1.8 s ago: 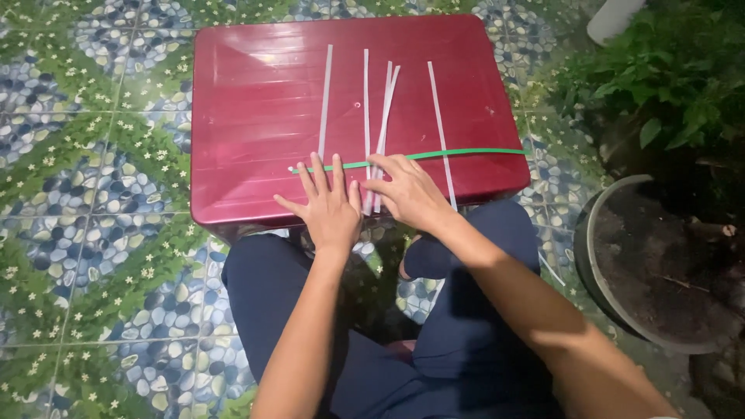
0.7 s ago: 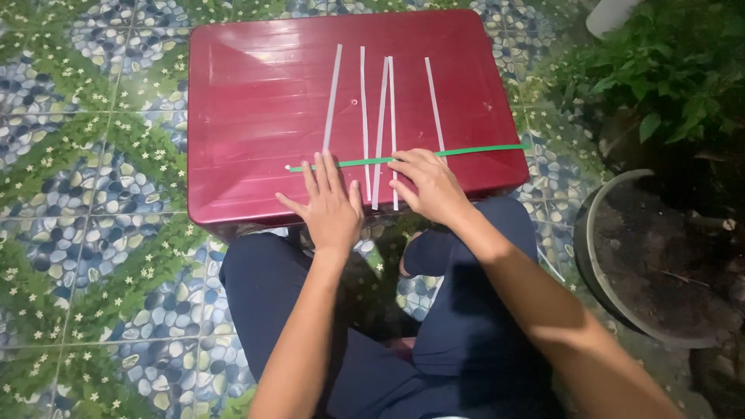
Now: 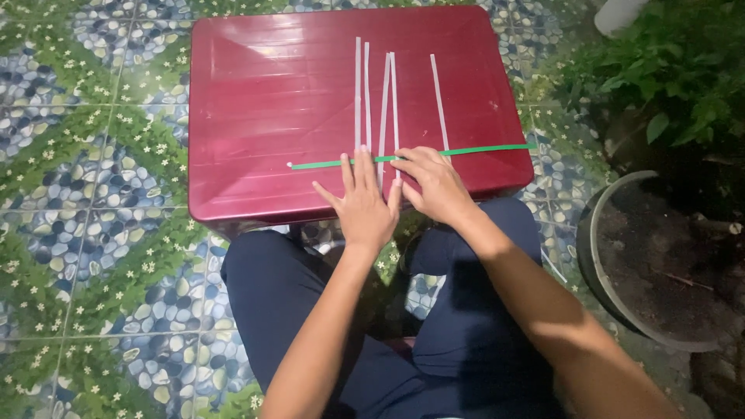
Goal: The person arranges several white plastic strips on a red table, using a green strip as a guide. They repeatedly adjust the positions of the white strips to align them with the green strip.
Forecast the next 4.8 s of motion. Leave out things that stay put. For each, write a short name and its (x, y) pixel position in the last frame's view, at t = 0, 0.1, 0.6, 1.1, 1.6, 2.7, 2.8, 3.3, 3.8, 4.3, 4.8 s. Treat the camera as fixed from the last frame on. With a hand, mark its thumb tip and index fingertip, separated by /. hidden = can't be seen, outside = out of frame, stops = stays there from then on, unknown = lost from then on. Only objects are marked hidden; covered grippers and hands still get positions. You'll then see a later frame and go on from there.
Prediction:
white plastic strip: (396, 129) (395, 128) (396, 127) (395, 128) (392, 129) (392, 129) (392, 129) (392, 129) (392, 129) (395, 119) (382, 124)
white plastic strip: (443, 129) (443, 129) (443, 129) (443, 129) (443, 129) (398, 130) stops
left hand: (399, 181)/(365, 150) (400, 181)/(370, 150) (402, 183)/(379, 156) (401, 183)/(387, 155) (400, 184)/(392, 156) (403, 183)/(390, 154) (405, 183)/(390, 154) (405, 182)/(389, 153) (407, 184)/(390, 154) (406, 185)/(388, 153) (407, 185)/(383, 152)
right hand: (401, 183)/(394, 165) (403, 185)/(393, 165) (396, 182)/(389, 166) (401, 189)/(394, 142) (421, 173)/(414, 142) (407, 178)/(399, 164) (404, 177)/(401, 159) (400, 177)/(396, 154) (403, 175)/(398, 155) (413, 171)/(403, 163) (423, 163)/(405, 160)

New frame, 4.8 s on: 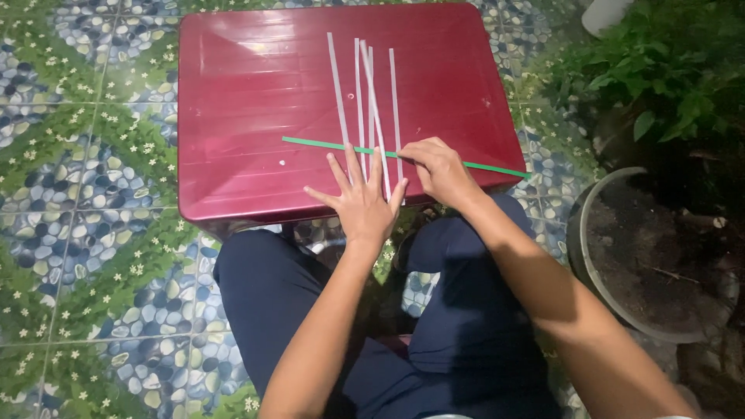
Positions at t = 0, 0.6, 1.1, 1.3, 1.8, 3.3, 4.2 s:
right hand: (419, 159)/(400, 156) (392, 172)/(389, 157) (394, 171)/(388, 154) (399, 163)/(396, 151) (402, 168)/(398, 148) (419, 153)/(409, 154) (432, 163)/(426, 158)

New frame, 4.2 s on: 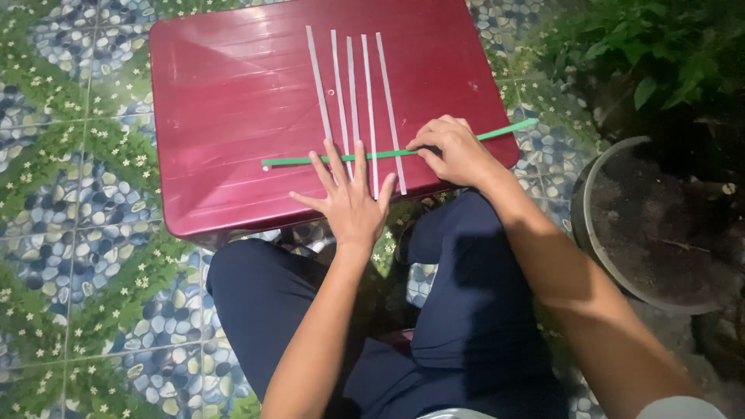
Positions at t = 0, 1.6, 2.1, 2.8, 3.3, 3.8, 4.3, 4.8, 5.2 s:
white plastic strip: hidden hidden hidden hidden hidden (601, 269) (733, 281) (554, 260) (539, 225)
right hand: (420, 154)/(413, 149) (505, 284)/(510, 293) (482, 286)/(492, 294) (505, 262)/(506, 266) (519, 282)/(518, 281) (634, 293)/(638, 295) outside (576, 243)/(572, 242) (600, 177)/(601, 165)

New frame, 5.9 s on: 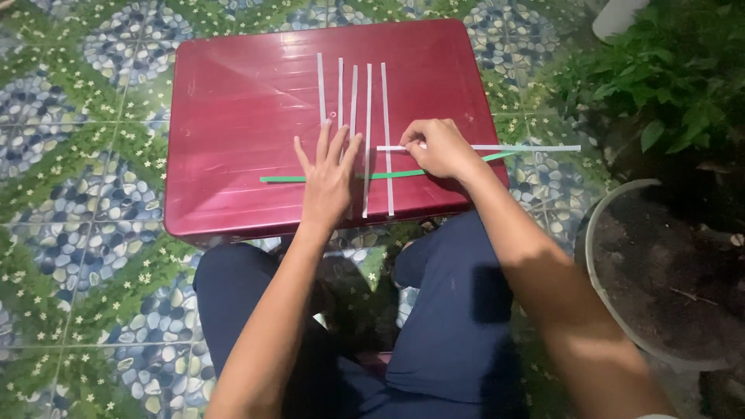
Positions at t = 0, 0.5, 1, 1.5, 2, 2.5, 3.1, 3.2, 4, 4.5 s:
white plastic strip: (480, 148) (474, 144) (464, 141) (447, 157) (442, 153) (475, 142) (492, 130) (483, 133) (483, 128) (498, 124)
left hand: (338, 168)/(360, 137) (347, 179)/(363, 159) (347, 180)/(361, 160) (348, 175)/(351, 153) (351, 174)/(354, 151) (352, 173)/(358, 150) (368, 171)/(367, 150) (369, 171)/(368, 153) (392, 153)/(374, 122) (401, 149)/(379, 121)
right hand: (409, 148)/(404, 146) (403, 152)/(399, 149) (397, 154)/(394, 152) (392, 155)/(388, 151) (390, 156)/(386, 152) (412, 142)/(407, 140) (427, 118)/(419, 121) (423, 122)/(415, 123) (423, 110)/(415, 111) (428, 119)/(421, 124)

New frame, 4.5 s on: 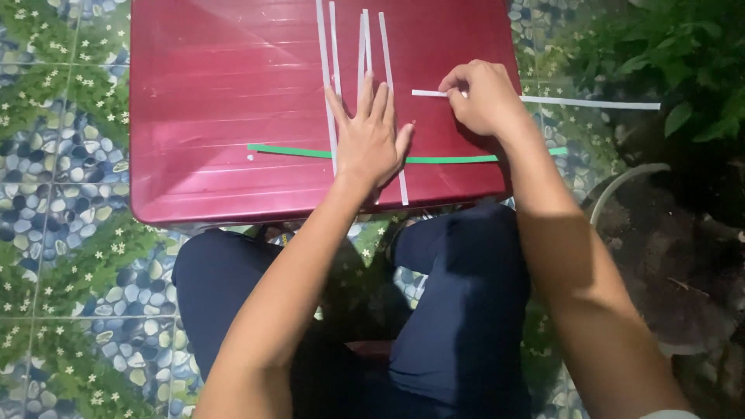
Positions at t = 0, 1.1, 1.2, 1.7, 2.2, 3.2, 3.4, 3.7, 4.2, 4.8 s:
white plastic strip: (393, 108) (406, 110) (406, 110) (410, 112) (409, 109) (412, 100) (410, 102) (408, 103) stops
white plastic strip: (536, 100) (495, 105) (498, 103) (501, 102) (501, 87) (468, 66) (472, 78) (465, 79) (460, 86) (504, 98)
left hand: (417, 124)/(392, 87) (426, 137)/(403, 101) (427, 140)/(402, 102) (424, 145)/(407, 101) (426, 149)/(414, 108) stops
right hand: (452, 88)/(442, 93) (408, 113)/(407, 70) (406, 114)/(405, 74) (412, 105)/(413, 66) (412, 74)/(420, 27) (418, 21)/(415, 32) (425, 36)/(424, 33) (427, 33)/(430, 24) (427, 40)/(433, 24) (436, 72)/(426, 73)

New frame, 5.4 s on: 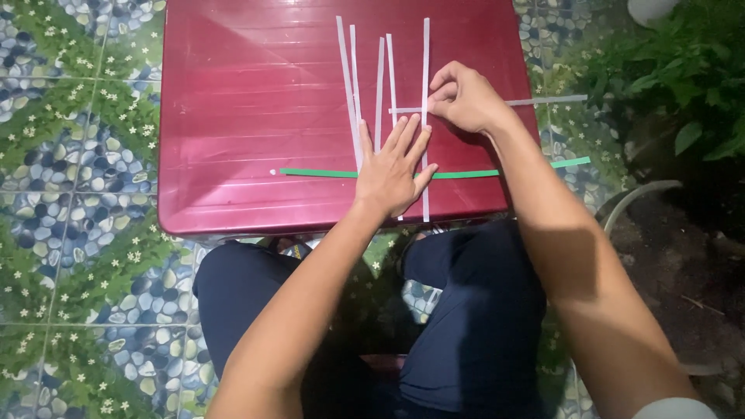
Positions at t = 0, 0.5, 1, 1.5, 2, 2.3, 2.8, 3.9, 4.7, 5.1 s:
white plastic strip: (425, 121) (425, 125) (425, 122) (430, 119) (414, 126) stops
white plastic strip: (495, 105) (482, 157) (486, 146) (495, 128) (497, 125) (485, 124) (473, 129) (465, 132) (453, 134) (453, 136)
left hand: (437, 166)/(428, 127) (437, 164)/(431, 126) (438, 163)/(433, 126) (435, 161)/(436, 129) (427, 156)/(424, 133) (421, 150)/(400, 122) (399, 154)/(372, 126) (393, 157)/(364, 121) (386, 155)/(335, 121) (390, 155)/(343, 126)
right hand: (428, 106)/(434, 91) (452, 119)/(447, 105) (449, 119)/(444, 123) (445, 112)/(439, 113) (433, 122)/(430, 120) (430, 123)/(426, 116) (439, 132)/(431, 120) (422, 134)/(420, 131) (418, 140)/(417, 135) (417, 139)/(417, 135)

